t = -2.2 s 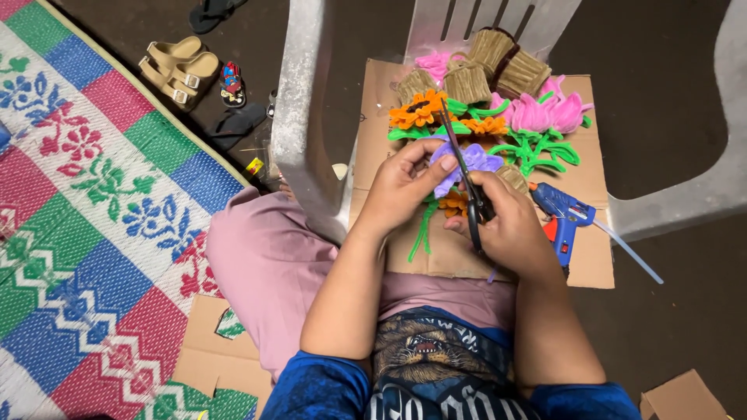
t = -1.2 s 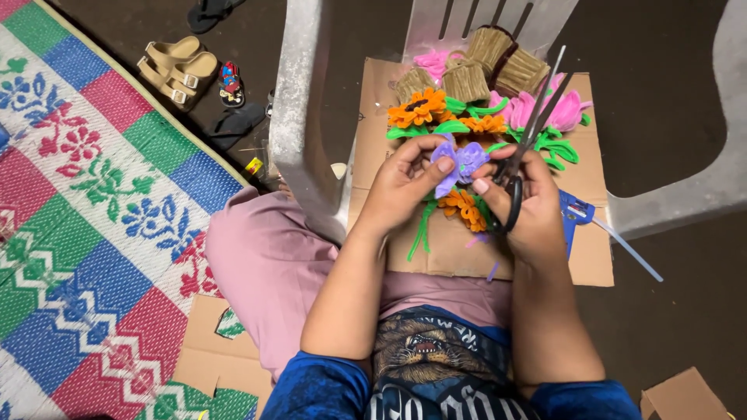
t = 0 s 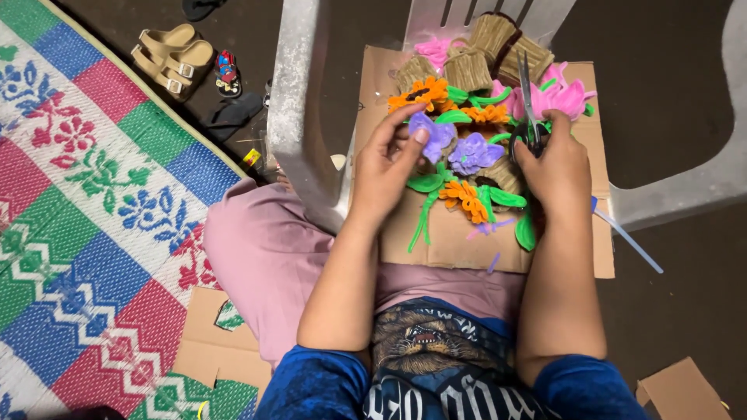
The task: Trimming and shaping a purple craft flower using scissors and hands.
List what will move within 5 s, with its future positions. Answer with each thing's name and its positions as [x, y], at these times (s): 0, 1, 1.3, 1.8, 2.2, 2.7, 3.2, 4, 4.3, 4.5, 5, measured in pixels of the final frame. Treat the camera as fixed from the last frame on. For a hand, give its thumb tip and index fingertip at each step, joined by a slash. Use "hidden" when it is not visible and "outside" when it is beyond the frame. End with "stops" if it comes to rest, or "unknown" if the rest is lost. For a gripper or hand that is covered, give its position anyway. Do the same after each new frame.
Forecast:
black-handled scissors: [531, 119] [514, 122] stops
small purple pipe-cleaner flower: [432, 135] [468, 152] [462, 146] [470, 149] [479, 146] [478, 152] [477, 149] [443, 130] [448, 129] [447, 128] [442, 122]
large purple pipe-cleaner flower: [474, 154] [474, 154] [474, 154] [474, 154] [474, 154] [474, 154] [474, 154] [474, 154] [474, 154] [473, 155] [490, 136]
left hand: [424, 134]/[421, 105] [458, 157]/[456, 135] [452, 155]/[452, 143] [442, 147]/[453, 143] [462, 161]/[462, 142] [462, 158]/[467, 130] [462, 164]/[468, 155] [424, 139]/[431, 127] [425, 139]/[432, 128] [428, 141]/[434, 131] [445, 151]/[450, 138]
right hand: [519, 150]/[546, 120] [479, 151]/[480, 149] [483, 145]/[478, 148] [480, 148]/[482, 143] [482, 148]/[489, 134] [481, 157]/[490, 138] [493, 152]/[489, 131] [450, 122]/[448, 108] [512, 119]/[505, 108] [494, 161]/[484, 138] [507, 140]/[515, 121]

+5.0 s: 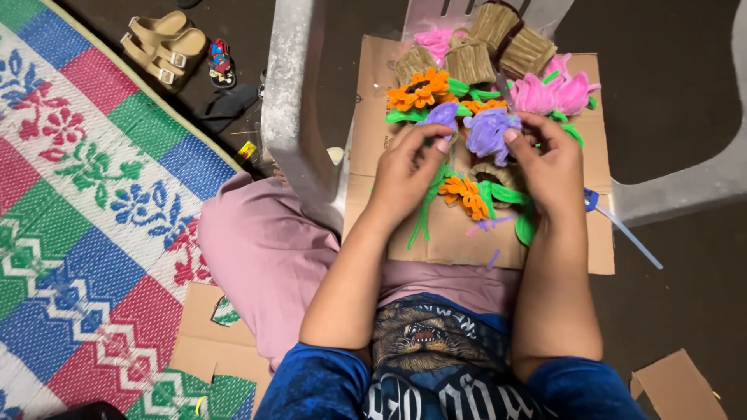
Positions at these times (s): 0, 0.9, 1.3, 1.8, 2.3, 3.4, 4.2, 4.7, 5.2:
large purple pipe-cleaner flower: [490, 132] [466, 142] [466, 154] [467, 158] [472, 154] [479, 168] [480, 171] [480, 172] [487, 167]
left hand: [444, 147]/[450, 133] [471, 158]/[451, 116] [480, 168]/[464, 119] [475, 172]/[470, 125] [480, 175]/[472, 117] [465, 168]/[462, 157] [477, 166]/[472, 150] [478, 158]/[475, 150] [475, 150]/[474, 148]
right hand: [507, 135]/[515, 115] [490, 163]/[494, 145] [481, 167]/[484, 141] [487, 166]/[481, 150] [483, 170]/[485, 141] [477, 170]/[487, 154] [487, 159]/[487, 155] [488, 156]/[488, 158] [507, 151]/[501, 152]

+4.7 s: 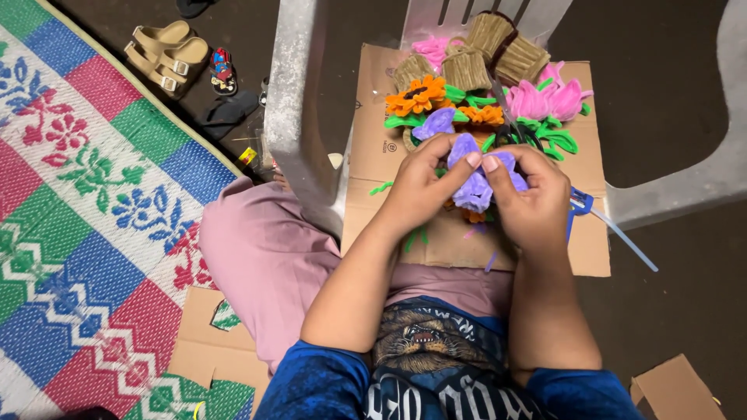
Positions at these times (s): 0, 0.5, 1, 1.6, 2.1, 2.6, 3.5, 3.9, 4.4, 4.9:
large purple pipe-cleaner flower: [479, 174] [485, 169] [488, 168] [474, 158] [474, 159] [474, 158] [485, 150] [482, 148] [484, 150] [481, 163]
left hand: [476, 160]/[474, 152] [473, 152]/[473, 150] [471, 148]/[475, 151] [468, 139]/[463, 138] [468, 138]/[463, 135] [465, 136]/[461, 135] [457, 157]/[476, 136] [473, 173]/[478, 130] [470, 158]/[471, 126] [464, 160]/[467, 139]
right hand: [486, 158]/[486, 159] [505, 153]/[499, 154] [509, 155]/[501, 158] [476, 143]/[476, 139] [477, 140]/[474, 138] [480, 138]/[479, 138] [481, 160]/[502, 118] [477, 169]/[506, 124] [475, 163]/[511, 128] [463, 176]/[484, 135]

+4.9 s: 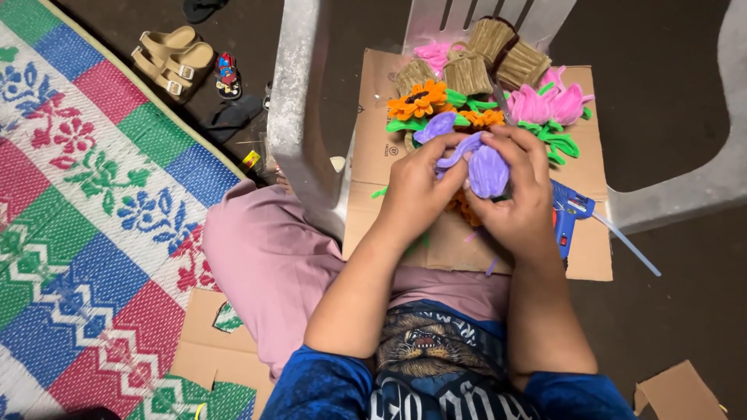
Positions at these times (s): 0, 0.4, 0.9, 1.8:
left hand: [465, 162]/[468, 141] [466, 165]/[467, 147] [460, 165]/[480, 123] [482, 166]/[477, 149]
right hand: [463, 177]/[484, 137] [482, 162]/[489, 136] [478, 164]/[490, 142] [494, 155]/[502, 139]

